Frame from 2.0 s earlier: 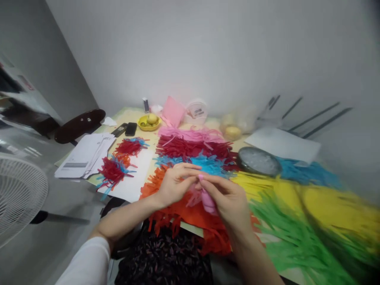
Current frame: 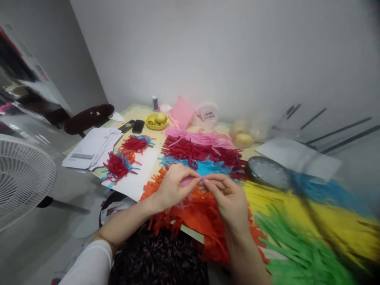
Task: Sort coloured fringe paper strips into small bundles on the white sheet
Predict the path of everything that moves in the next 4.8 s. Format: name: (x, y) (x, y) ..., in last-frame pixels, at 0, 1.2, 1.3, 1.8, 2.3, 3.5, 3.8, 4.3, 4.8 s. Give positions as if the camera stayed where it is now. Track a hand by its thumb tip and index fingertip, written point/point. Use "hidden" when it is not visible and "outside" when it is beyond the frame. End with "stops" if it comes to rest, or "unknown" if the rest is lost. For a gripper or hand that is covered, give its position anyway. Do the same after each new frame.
pink fringe paper strip: (186, 184) (184, 199) (184, 199) (181, 192) (178, 193) (132, 145) stops
left hand: (201, 179)/(201, 181) (198, 191)/(192, 190) (198, 191)/(193, 188) (193, 184)/(193, 185) (179, 173)/(180, 173) (196, 140)/(196, 141) (198, 143)/(198, 140) (199, 141)/(198, 138) (197, 123)/(197, 122)
right hand: (204, 180)/(204, 179) (196, 184)/(195, 191) (196, 185)/(196, 188) (199, 182)/(199, 185) (195, 176)/(196, 176) (200, 144)/(201, 141) (203, 144)/(204, 141) (203, 141)/(204, 138) (194, 140)/(196, 137)

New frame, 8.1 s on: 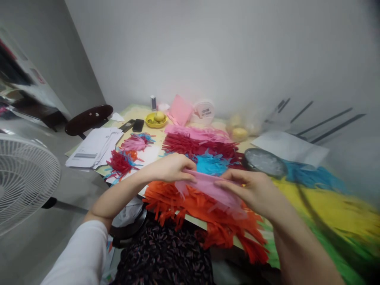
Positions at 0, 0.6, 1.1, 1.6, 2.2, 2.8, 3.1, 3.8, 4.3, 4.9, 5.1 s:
pink fringe paper strip: (207, 185) (208, 178) (208, 180) (207, 178) (208, 178) (207, 176) (207, 179) stops
left hand: (198, 181)/(188, 180) (197, 177)/(187, 175) (191, 174)/(193, 177) (198, 175)/(188, 173) (197, 170)/(198, 171) (197, 172)/(194, 177) (196, 180)/(196, 179) (202, 181)/(198, 184) (196, 173)/(193, 179) (191, 175)/(198, 177) (191, 176)/(193, 182)
right hand: (214, 181)/(220, 189) (218, 182)/(225, 189) (229, 186)/(227, 191) (224, 182)/(222, 187) (225, 182)/(222, 179) (226, 179)/(223, 183) (221, 181)/(218, 179) (215, 185)/(209, 183) (211, 179)/(212, 183) (217, 182)/(215, 183) (221, 187)/(214, 187)

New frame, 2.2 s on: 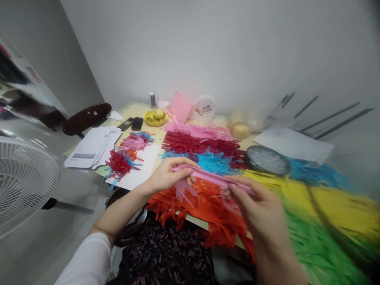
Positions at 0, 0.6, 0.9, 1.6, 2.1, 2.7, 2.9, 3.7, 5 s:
pink fringe paper strip: (209, 179) (208, 177) (208, 180) (206, 182) (204, 179) (205, 178) (206, 181) (209, 194) (190, 165)
left hand: (198, 171)/(198, 172) (197, 174)/(195, 178) (196, 182)/(197, 181) (203, 182)/(199, 186) (197, 175)/(194, 180) (192, 177)/(199, 178) (191, 178)/(194, 184) (198, 188)/(202, 190) (192, 144)/(190, 149)
right hand: (227, 183)/(225, 180) (228, 181)/(225, 184) (223, 182)/(220, 179) (216, 187)/(211, 184) (212, 181)/(214, 184) (219, 184)/(216, 184) (223, 188)/(216, 189) (215, 193)/(207, 192) (251, 151)/(253, 149)

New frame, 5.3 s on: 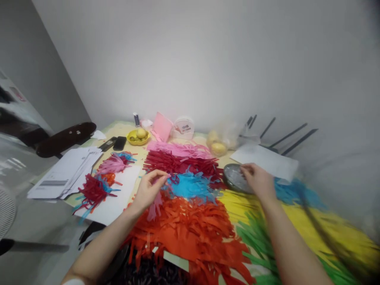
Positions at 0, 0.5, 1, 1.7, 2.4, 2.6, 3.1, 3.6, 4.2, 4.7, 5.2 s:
pink fringe paper strip: (156, 201) (156, 214) (142, 232) (138, 246) (125, 243) (83, 205) (86, 205) (91, 200) stops
yellow fringe paper strip: hidden hidden hidden hidden hidden hidden hidden hidden hidden (297, 215) (308, 220)
left hand: (169, 176)/(169, 179) (168, 202)/(171, 203) (160, 219)/(159, 214) (158, 230)/(158, 223) (135, 220)/(140, 214) (83, 195)/(90, 193) (104, 201)/(106, 197) (258, 230)/(254, 228) (281, 228)/(279, 227) (282, 224)/(278, 224) (300, 221)/(297, 215)
right hand: (235, 166)/(234, 168) (172, 206)/(172, 202) (162, 217)/(163, 215) (156, 226)/(159, 227) (147, 219)/(150, 221) (144, 222)/(147, 215) (187, 227)/(188, 220) (327, 244)/(329, 248) unknown

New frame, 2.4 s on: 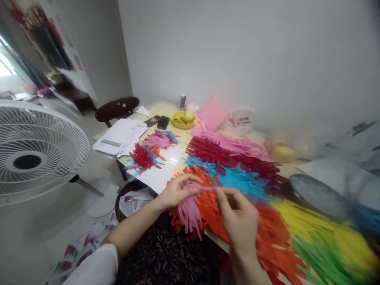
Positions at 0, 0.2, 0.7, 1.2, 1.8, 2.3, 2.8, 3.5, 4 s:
pink fringe paper strip: (190, 203) (139, 163) (137, 164) (142, 162) stops
yellow fringe paper strip: hidden hidden hidden hidden hidden outside outside outside (320, 167)
left hand: (198, 188)/(198, 185) (141, 154)/(145, 155) (151, 166)/(153, 163) (358, 249)/(344, 244) (367, 258)/(361, 257) (373, 256)/(361, 253) outside (377, 191)/outside (297, 158)/(310, 153)
right hand: (215, 190)/(213, 194) (205, 192)/(202, 188) (253, 212)/(248, 207) outside unknown

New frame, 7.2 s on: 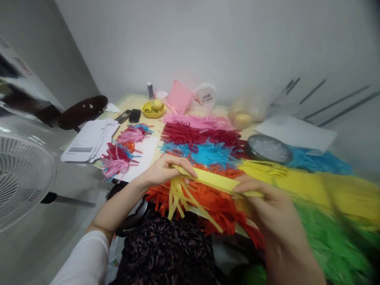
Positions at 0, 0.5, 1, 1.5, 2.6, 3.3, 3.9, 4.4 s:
yellow fringe paper strip: (213, 180) (210, 177) (207, 181) (209, 179) (210, 179) (210, 191) (214, 185) (215, 148)
left hand: (190, 175)/(195, 178) (197, 173)/(188, 173) (195, 175)/(190, 174) (194, 174)/(194, 177) (195, 175)/(200, 178) (205, 188)/(202, 192) (201, 165)/(207, 167) (204, 125)/(206, 127)
right hand: (235, 188)/(235, 194) (230, 183)/(229, 188) (228, 186)/(230, 187) (231, 186)/(223, 187) (224, 184)/(224, 183) (229, 200)/(218, 195) (207, 173)/(203, 173) (234, 135)/(231, 131)

